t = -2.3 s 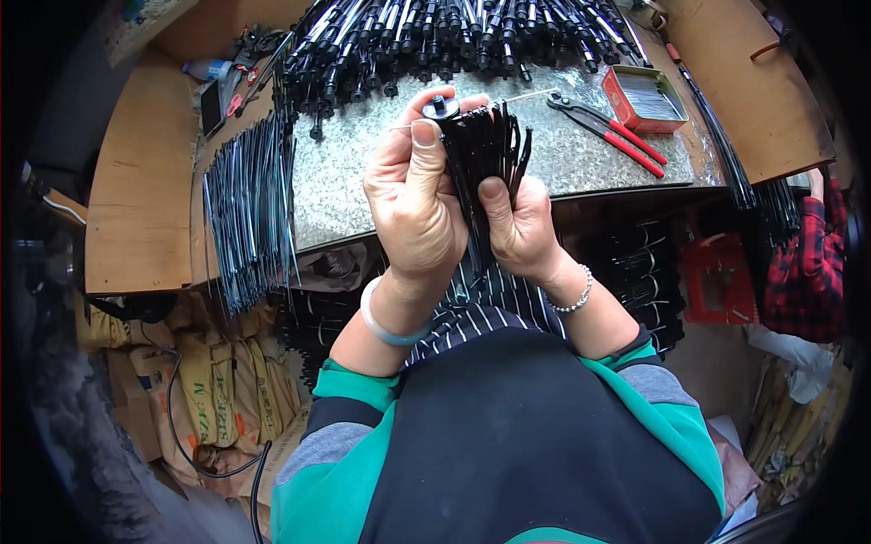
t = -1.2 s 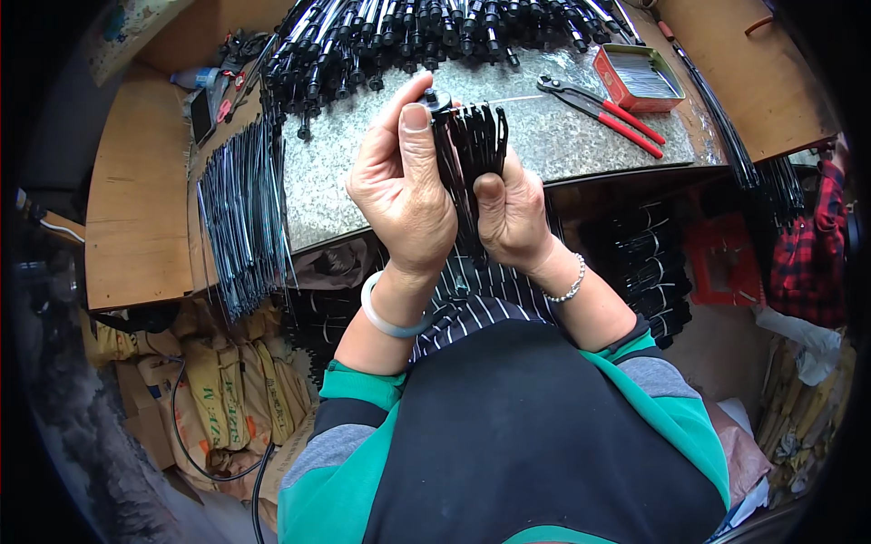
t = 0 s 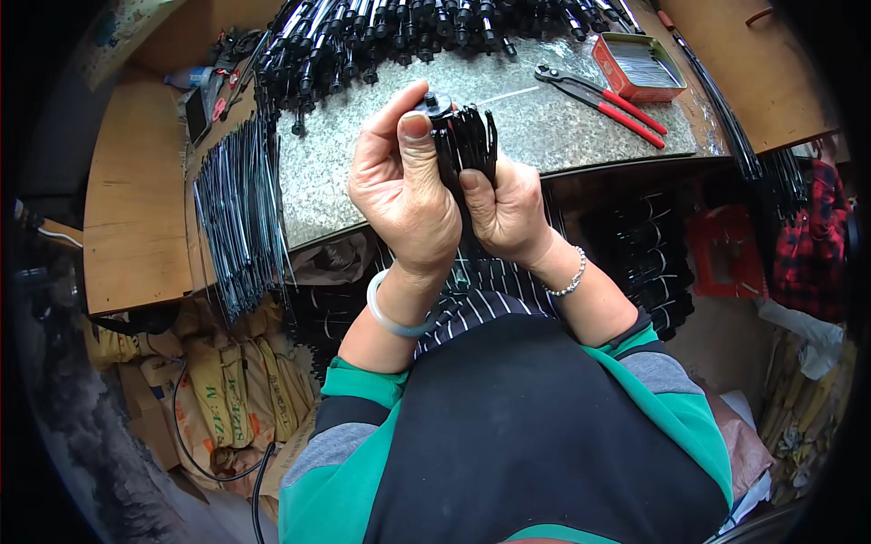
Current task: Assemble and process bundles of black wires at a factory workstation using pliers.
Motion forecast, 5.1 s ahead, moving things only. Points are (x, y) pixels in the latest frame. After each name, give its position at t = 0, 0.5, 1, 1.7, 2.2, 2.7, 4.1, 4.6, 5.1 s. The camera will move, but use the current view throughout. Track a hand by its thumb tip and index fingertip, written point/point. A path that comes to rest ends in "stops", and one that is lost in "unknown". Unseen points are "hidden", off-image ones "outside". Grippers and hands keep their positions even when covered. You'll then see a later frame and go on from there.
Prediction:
black folding umbrella frame with shaft: (460, 160) (460, 167) (455, 164) (454, 177) (455, 187) (445, 182) (391, 186) (383, 174) (387, 199)
red-handled pliers: (599, 102) (599, 102) (599, 102) (599, 102) (599, 102) (599, 102) (603, 98) (542, 150) (538, 234)
left hand: (406, 122)/(412, 86) (415, 129)/(411, 84) (393, 111)/(437, 79) (421, 130)/(416, 91) (397, 136)/(429, 90) (351, 126)/(421, 85) (426, 143)/(437, 122) (409, 130)/(423, 117) (426, 158)/(426, 123)
right hand: (453, 171)/(451, 161) (456, 182)/(464, 178) (453, 169)/(444, 154) (471, 165)/(472, 146) (466, 167)/(465, 150) (463, 152)/(452, 157) (619, 122)/(627, 119) (587, 185)/(566, 152) (587, 329)/(584, 280)

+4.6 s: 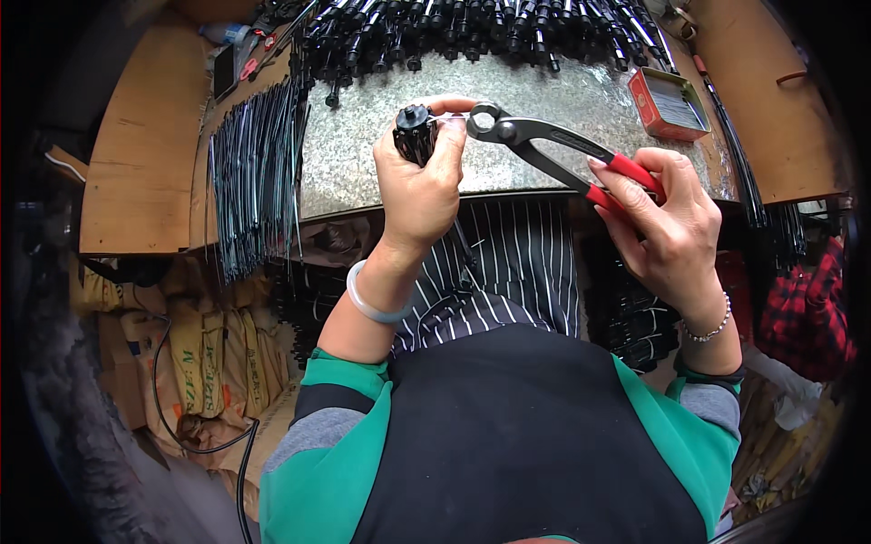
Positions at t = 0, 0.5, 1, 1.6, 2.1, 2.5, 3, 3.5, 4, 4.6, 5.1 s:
black folding umbrella frame with shaft: (425, 156) (429, 180) (432, 183) (429, 184) (444, 181) (427, 174) (608, 127) (541, 28) (508, 40) (524, 24) (523, 22)
red-handled pliers: (578, 163) (561, 242) (556, 237) (540, 237) (560, 202) (588, 138) (641, 140) stops
left hand: (459, 118)/(475, 109) (479, 146)/(480, 115) (481, 158)/(487, 129) (486, 166)/(492, 142) (494, 160)/(500, 141) (437, 109)/(462, 62) (566, 180)/(589, 190) (644, 257)/(677, 148) (532, 32)/outside (541, 1)/outside (539, 1)/outside
right hand: (616, 203)/(606, 169) (599, 337)/(600, 291) (581, 311)/(565, 257) (579, 327)/(546, 262) (584, 243)/(581, 203) (609, 174)/(620, 141) (634, 95)/(603, 65) (501, 79)/(494, 37) (540, 104)/(614, 56) (534, 57)/outside (529, 62)/(545, 5)

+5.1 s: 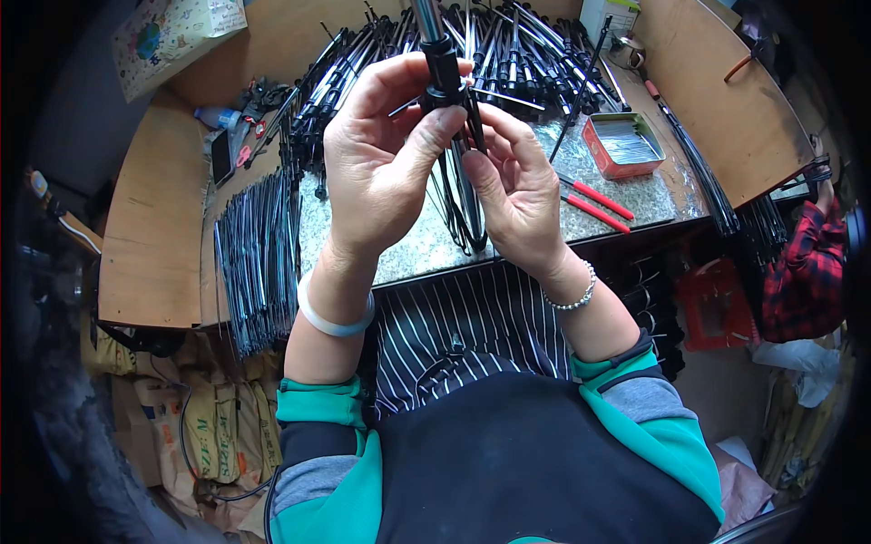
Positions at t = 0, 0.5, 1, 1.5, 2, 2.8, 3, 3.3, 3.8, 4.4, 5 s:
black folding umbrella frame with shaft: (452, 129) (443, 130) (433, 130) (435, 134) (435, 130) (476, 125) (490, 140) (488, 142) (487, 142) (485, 131) (475, 127)
left hand: (457, 113)/(442, 53) (461, 129)/(451, 73) (437, 143)/(419, 90) (444, 157)/(429, 112) (455, 148)/(415, 108) (498, 150)/(442, 50) (412, 169)/(202, 75) (471, 151)/(427, 55) (498, 170)/(496, 93) (505, 135)/(498, 74) (518, 145)/(482, 67)
right hand: (465, 160)/(473, 102) (465, 165)/(473, 128) (477, 180)/(487, 161) (482, 196)/(478, 164) (475, 190)/(475, 155) (481, 161)/(489, 118) (505, 162)/(491, 117) (503, 177)/(474, 135) (516, 197)/(505, 165) (502, 187)/(504, 159) (493, 190)/(496, 170)

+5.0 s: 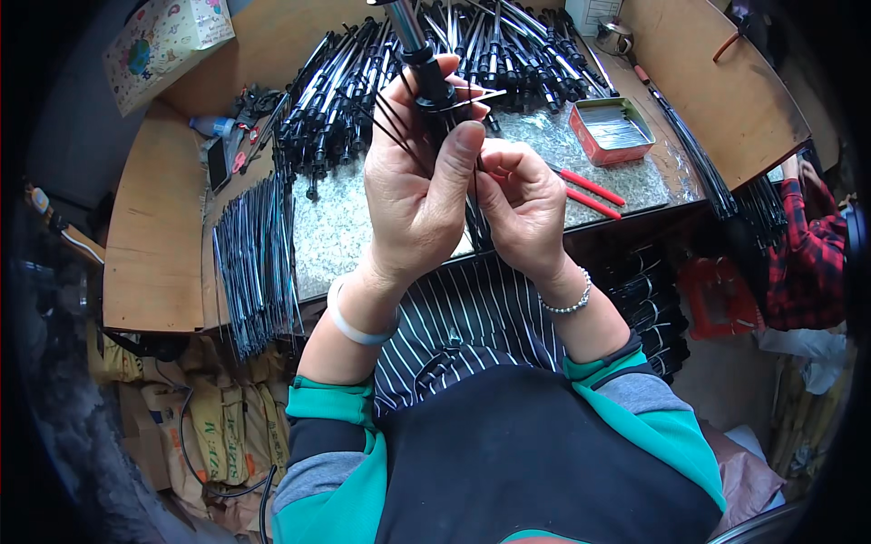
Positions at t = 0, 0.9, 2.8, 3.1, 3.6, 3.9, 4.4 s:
black folding umbrella frame with shaft: (442, 120) (362, 156) (375, 246) (372, 250) (372, 253) (380, 251) (386, 248)
red-handled pliers: (569, 184) (569, 184) (478, 255) (488, 302) (481, 271) (480, 281) (487, 269)
left hand: (478, 132)/(441, 60) (421, 146)/(371, 87) (418, 229)/(428, 207) (426, 243)/(438, 216) stops
right hand: (468, 180)/(471, 161) (454, 251)/(475, 185) (518, 293)/(526, 266) (531, 372)/(507, 319) (513, 309)/(495, 265) (505, 317)/(483, 253) (510, 291)/(488, 258)

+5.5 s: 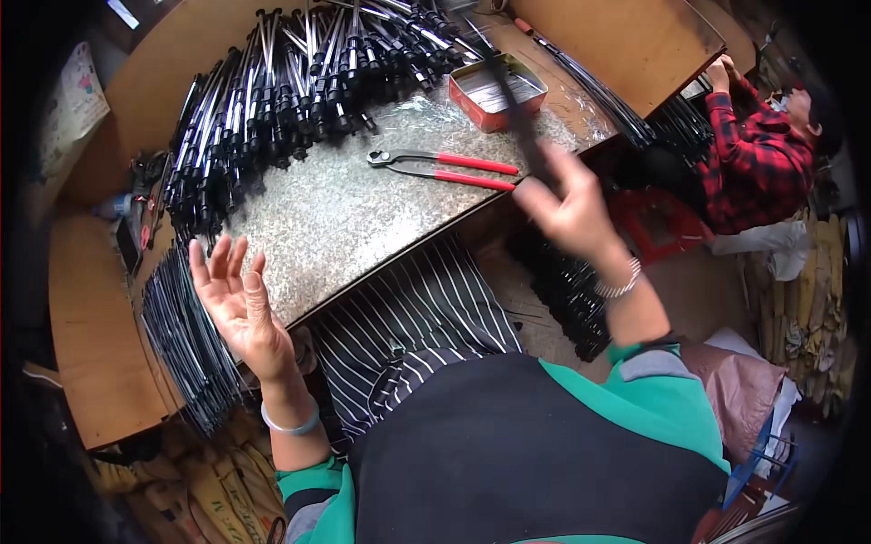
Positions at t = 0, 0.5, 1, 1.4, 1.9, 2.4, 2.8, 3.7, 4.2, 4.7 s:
black folding umbrella frame with shaft: (524, 129) (593, 80) (572, 85) (583, 91) stops
red-handled pliers: (442, 166) (442, 166) (442, 166) (442, 157) (464, 153) stops
bunch of thin black umbrella ribs: hidden hidden hidden (184, 328) (167, 315) (245, 182) (320, 171) (364, 289) (379, 246) (289, 280)
left hand: (255, 270)/(206, 239) (332, 275)/(315, 245) (169, 312)/(154, 318) (169, 309)/(160, 308) (158, 292)/(138, 288) (281, 200)/(239, 180) (357, 295)/(349, 290) (398, 348)/(421, 368) (461, 391)/(455, 382) (231, 202)/(153, 168)
right hand: (526, 194)/(536, 142) (618, 112)/(618, 88) (545, 97)/(559, 69) (463, 167)/(465, 138) (422, 184)/(421, 147) (202, 261)/(191, 141) (231, 140)/(265, 155) (413, 266)/(424, 279) (410, 320)/(390, 321) (419, 349)/(393, 354)

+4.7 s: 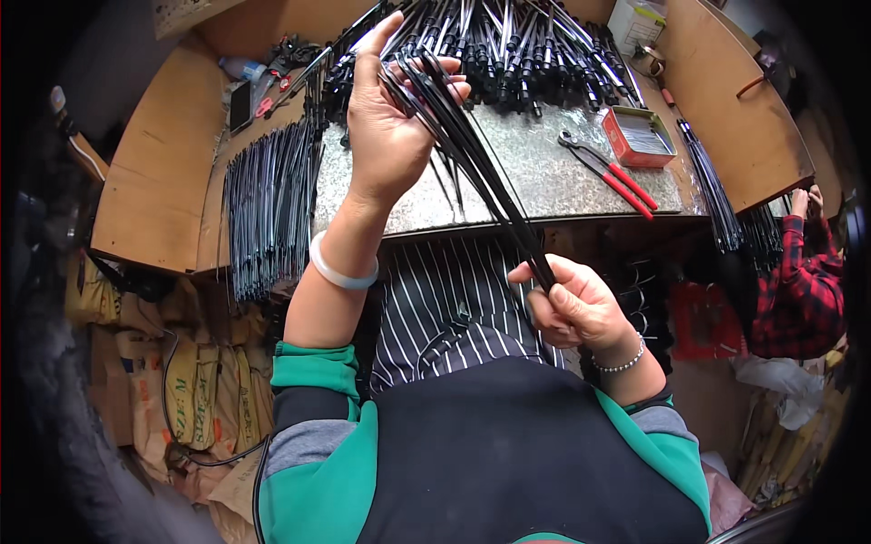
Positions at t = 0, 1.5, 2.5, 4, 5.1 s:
bunch of thin black umbrella ribs: (483, 170) (484, 166) (525, 158) (567, 125) (550, 128)
left hand: (465, 89)/(402, 23) (451, 82)/(426, 31) (493, 113)/(443, 25) (334, 216)/(318, 204) (408, 91)/(409, 81)
right hand: (553, 282)/(515, 285) (542, 304)/(527, 280) (577, 199)/(537, 190) (576, 154)/(547, 135) (574, 166)/(530, 154)

